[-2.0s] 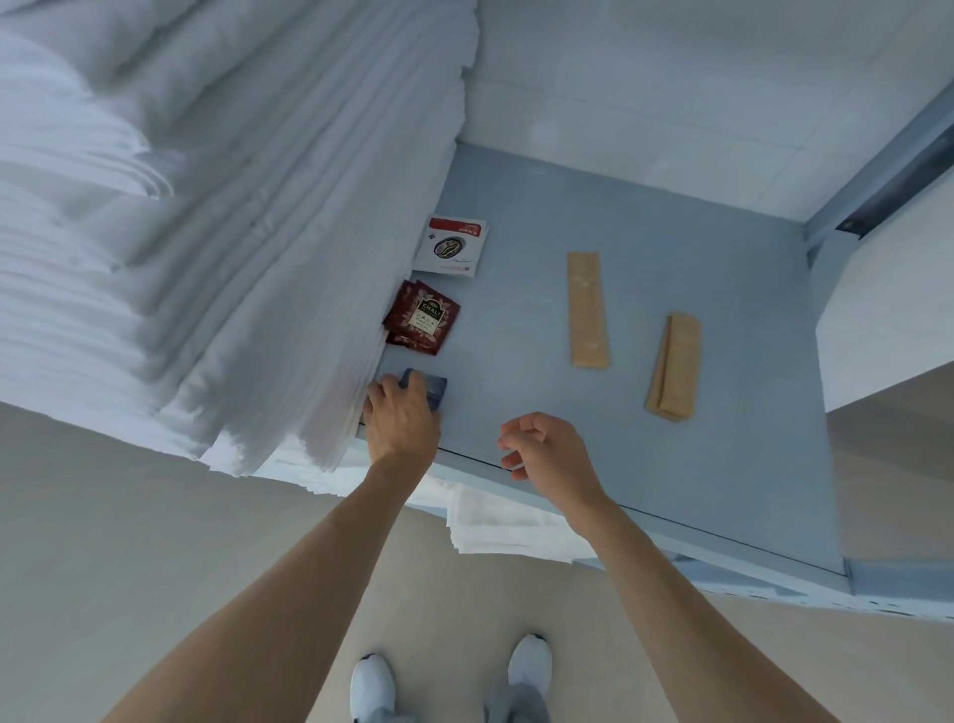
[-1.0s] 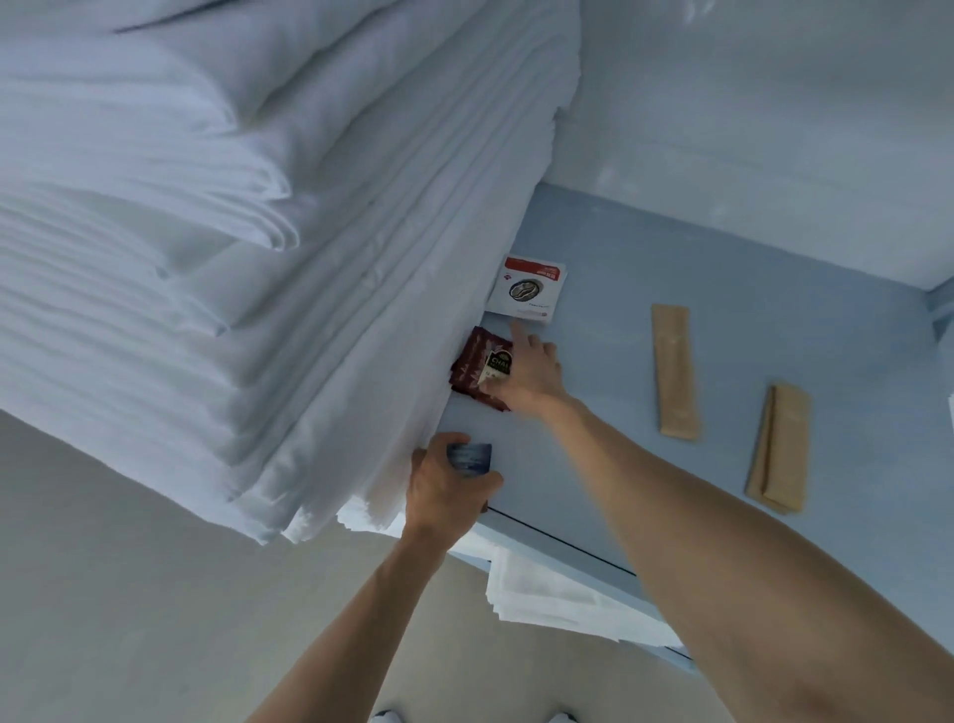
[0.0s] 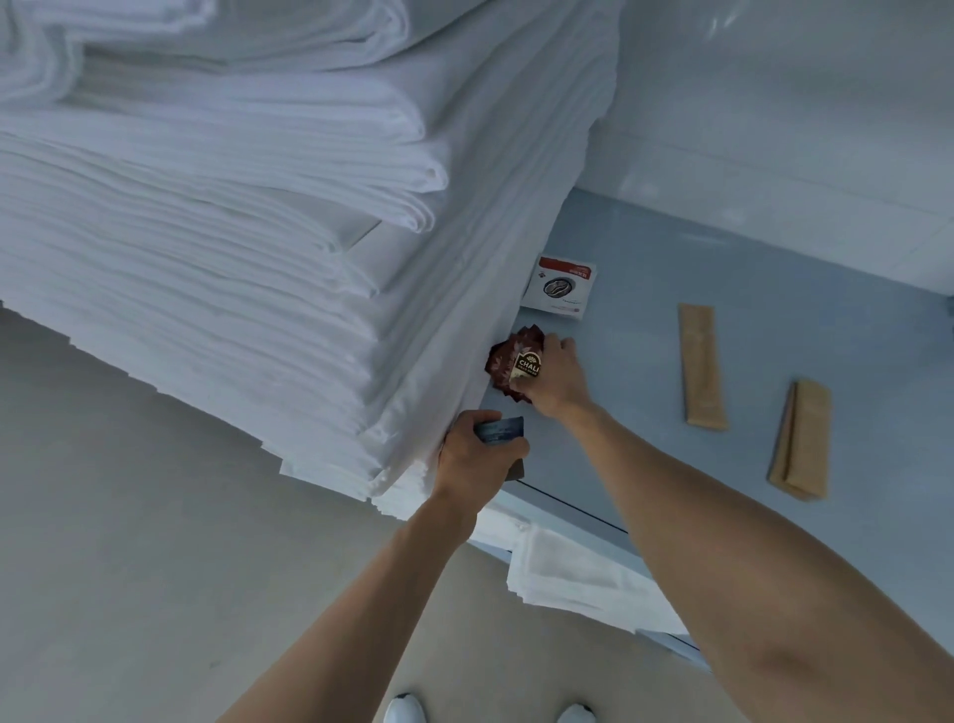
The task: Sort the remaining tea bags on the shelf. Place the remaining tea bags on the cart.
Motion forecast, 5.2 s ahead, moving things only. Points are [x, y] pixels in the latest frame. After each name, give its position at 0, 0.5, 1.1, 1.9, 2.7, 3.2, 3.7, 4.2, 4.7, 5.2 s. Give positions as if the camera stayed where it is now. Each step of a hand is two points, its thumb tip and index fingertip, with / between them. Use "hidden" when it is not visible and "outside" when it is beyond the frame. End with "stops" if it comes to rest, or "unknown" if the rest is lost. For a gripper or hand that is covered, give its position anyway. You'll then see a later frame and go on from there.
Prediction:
blue sachets: [502, 437] [502, 439] hidden hidden hidden hidden hidden outside outside outside
red Chali tea bags: [519, 362] [592, 422] [798, 636] hidden hidden hidden hidden hidden outside outside
left hand: [518, 449]/[502, 420] [499, 441]/[511, 413] [674, 552]/[733, 568] unknown
right hand: [514, 380]/[539, 351] [581, 458]/[586, 422] [753, 660]/[780, 505] unknown

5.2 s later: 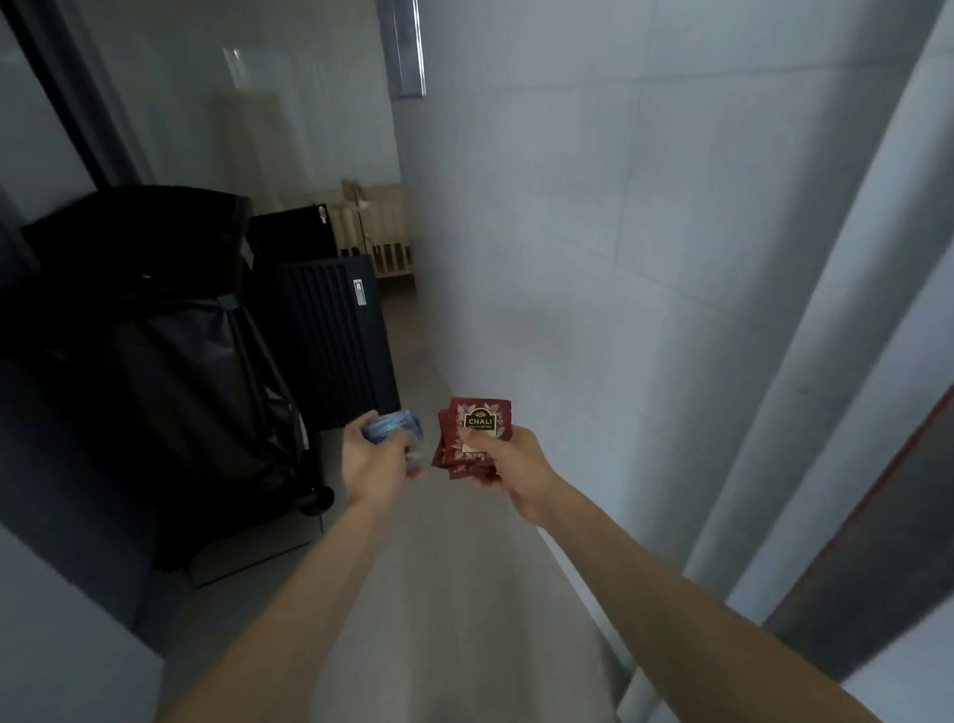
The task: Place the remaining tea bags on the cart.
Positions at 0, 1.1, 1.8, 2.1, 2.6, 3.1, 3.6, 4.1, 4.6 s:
blue sachets: [395, 434] [396, 246] [360, 215] [339, 222] [301, 225] [253, 207] [217, 200] [200, 209] [212, 217]
red Chali tea bags: [475, 437] [429, 244] [387, 214] [363, 217] [312, 222] [258, 223] [213, 209] [192, 242] [201, 256]
left hand: [403, 436]/[381, 412] [399, 245]/[389, 236] [362, 215]/[358, 207] [341, 222]/[335, 218] [300, 231]/[296, 224] [250, 213]/[240, 208] [212, 206]/[204, 200] [196, 216]/[186, 212] [209, 224]/[199, 220]
right hand: [458, 434]/[458, 433] [421, 240]/[422, 243] [381, 212]/[383, 215] [358, 214]/[359, 215] [312, 210]/[308, 219] [263, 208]/[259, 215] [217, 198]/[214, 202] [196, 218]/[185, 219] [215, 232]/[203, 239]

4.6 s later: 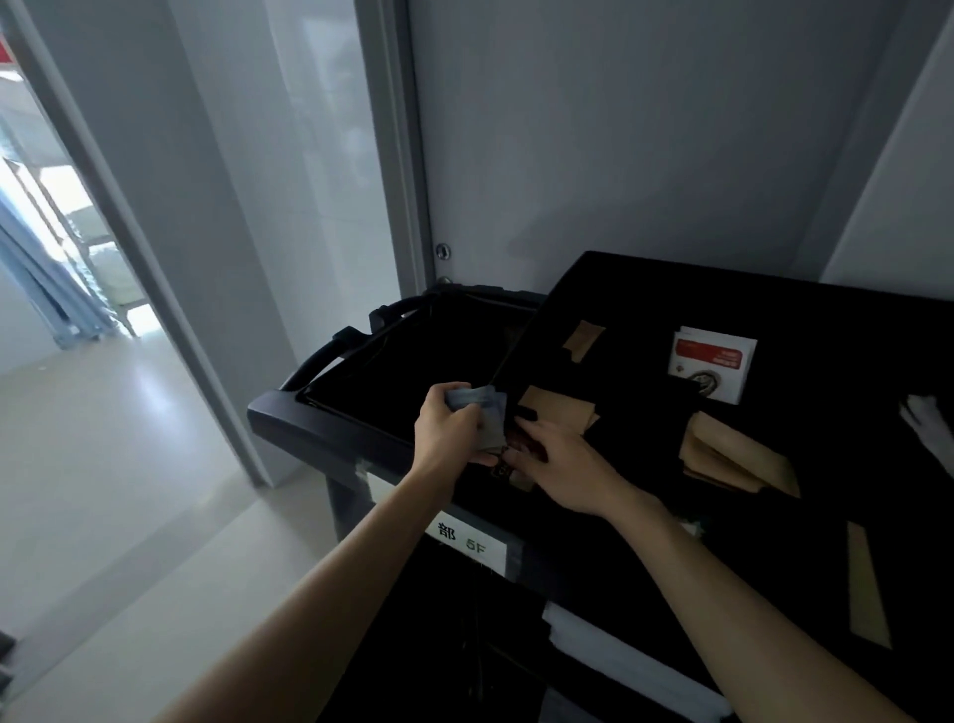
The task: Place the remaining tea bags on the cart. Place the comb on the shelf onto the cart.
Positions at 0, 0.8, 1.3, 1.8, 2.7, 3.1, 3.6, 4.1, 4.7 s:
blue sachets: [479, 416] [501, 408] [625, 414] [859, 438] outside outside outside outside hidden
left hand: [471, 415]/[474, 392] [504, 414]/[497, 380] [625, 420]/[612, 402] [772, 440]/[795, 438] outside outside outside [453, 488]/[470, 475] outside
right hand: [502, 450]/[499, 430] [510, 446]/[510, 445] [631, 413]/[624, 401] [870, 442]/[885, 407] outside outside outside [573, 473]/[544, 468] [2, 562]/outside

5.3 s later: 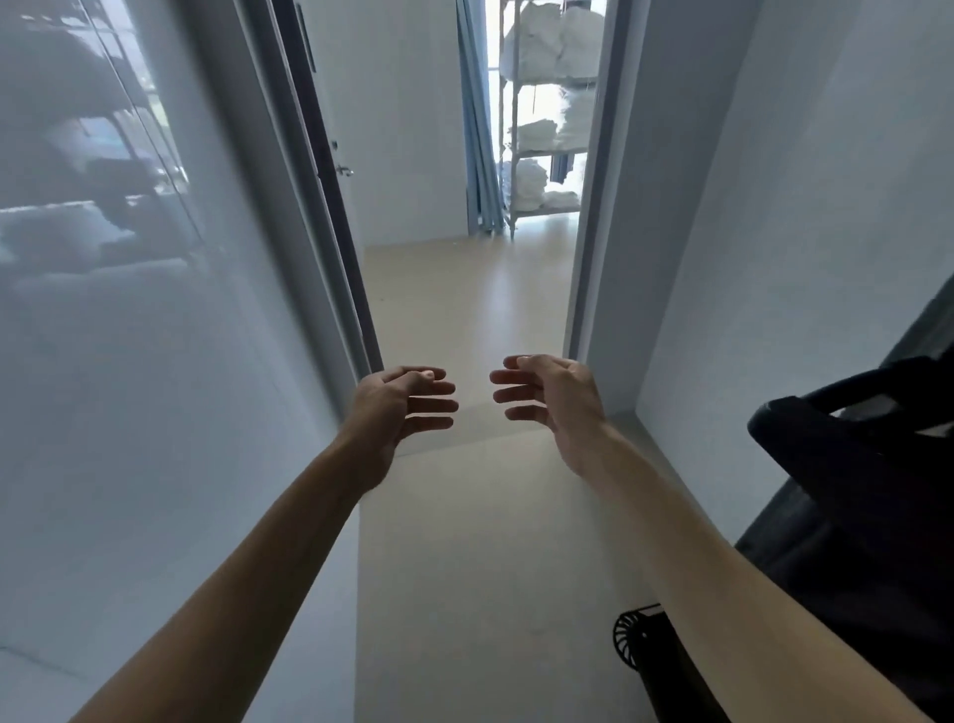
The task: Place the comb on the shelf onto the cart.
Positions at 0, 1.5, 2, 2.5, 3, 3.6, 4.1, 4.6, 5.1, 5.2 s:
left hand: [422, 380]/[441, 381] [428, 165]/[440, 172] [449, 134]/[457, 137] [477, 123]/[483, 125] [511, 112]/[516, 114] [551, 113]/[554, 113] [585, 110]/[587, 111] [640, 115]/[640, 117] [675, 123]/[674, 125] [678, 126]/[676, 128]
right hand: [523, 365]/[505, 367] [473, 178]/[466, 180] [476, 140]/[471, 142] [510, 133]/[505, 134] [535, 116]/[531, 115] [566, 115]/[563, 116] [601, 116]/[599, 115] [648, 122]/[646, 121] [672, 127]/[672, 126] [674, 130]/[674, 130]

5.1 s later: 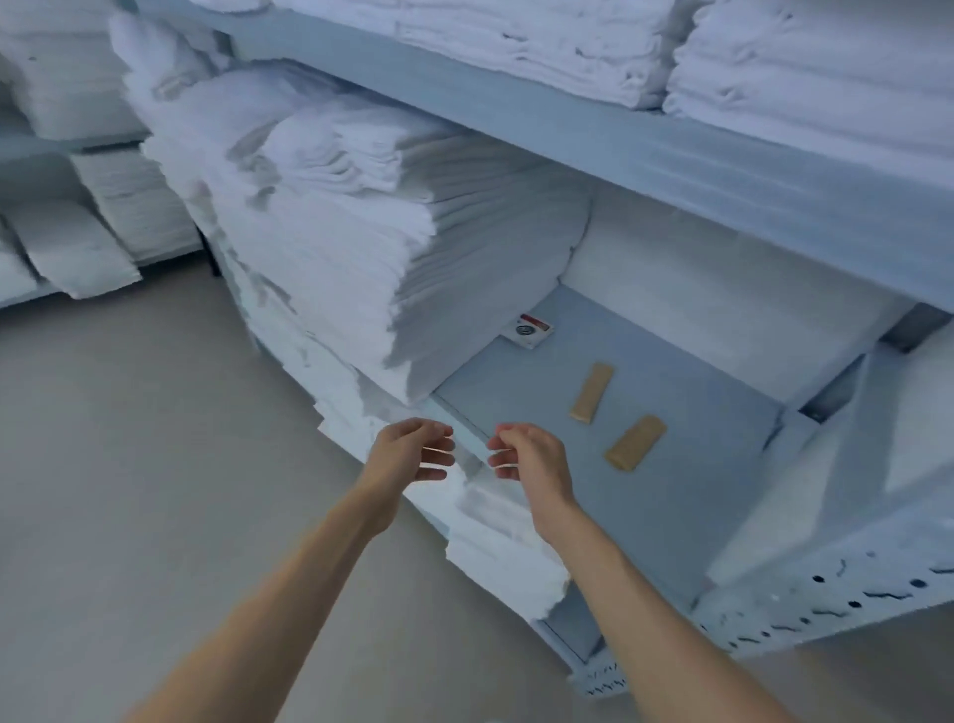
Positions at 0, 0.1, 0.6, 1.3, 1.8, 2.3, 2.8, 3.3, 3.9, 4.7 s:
long kraft paper packet: [592, 392] [592, 392] [592, 392] [596, 384] [595, 389] [580, 384] [636, 436] [681, 559] outside outside
stack of shorter kraft paper packets: [635, 443] [635, 443] [635, 443] [644, 436] [622, 432] [614, 444] [652, 475] [727, 665] outside outside
left hand: [438, 433]/[450, 438] [466, 422]/[477, 429] [533, 371]/[533, 376] [601, 409]/[571, 393] [581, 411]/[573, 405] [555, 404]/[559, 403] [608, 445]/[608, 453] [644, 589]/[648, 595] outside outside
right hand: [504, 436]/[494, 437] [530, 427]/[521, 428] [603, 408]/[600, 408] [622, 433]/[650, 453] [617, 454]/[643, 462] [591, 459]/[609, 473] [639, 481]/[622, 494] [698, 702]/[690, 693] outside outside

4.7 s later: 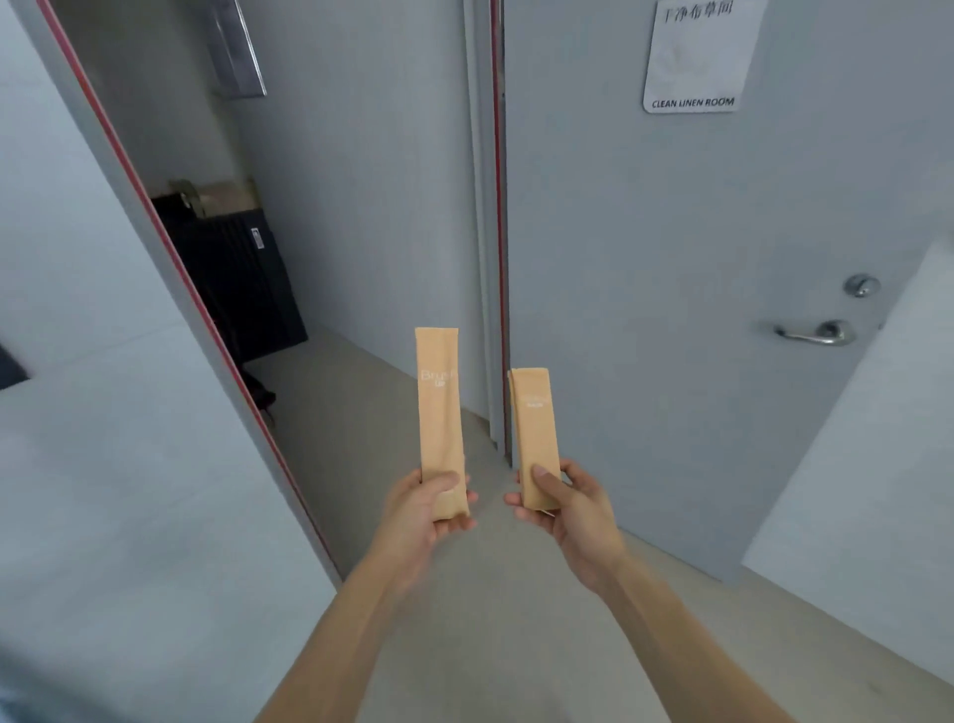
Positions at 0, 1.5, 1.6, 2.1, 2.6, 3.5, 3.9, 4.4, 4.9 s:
long kraft paper packet: [441, 422] [299, 202] [293, 193] [268, 187] [253, 173] [218, 175] [183, 182] [145, 180] [116, 167]
stack of shorter kraft paper packets: [535, 440] [344, 210] [336, 201] [311, 194] [284, 177] [235, 177] [202, 179] [155, 179] [119, 171]
left hand: [457, 483]/[462, 474] [311, 216]/[315, 218] [303, 204]/[306, 206] [278, 197]/[280, 199] [260, 180]/[263, 183] [226, 181]/[230, 183] [194, 187]/[197, 190] [160, 185]/[159, 189] [130, 174]/[126, 177]
right hand: [536, 471]/[530, 469] [347, 220]/[344, 221] [339, 211]/[336, 211] [314, 203]/[312, 204] [286, 185]/[284, 185] [238, 180]/[237, 184] [205, 183]/[203, 187] [161, 183]/[157, 186] [125, 174]/[120, 176]

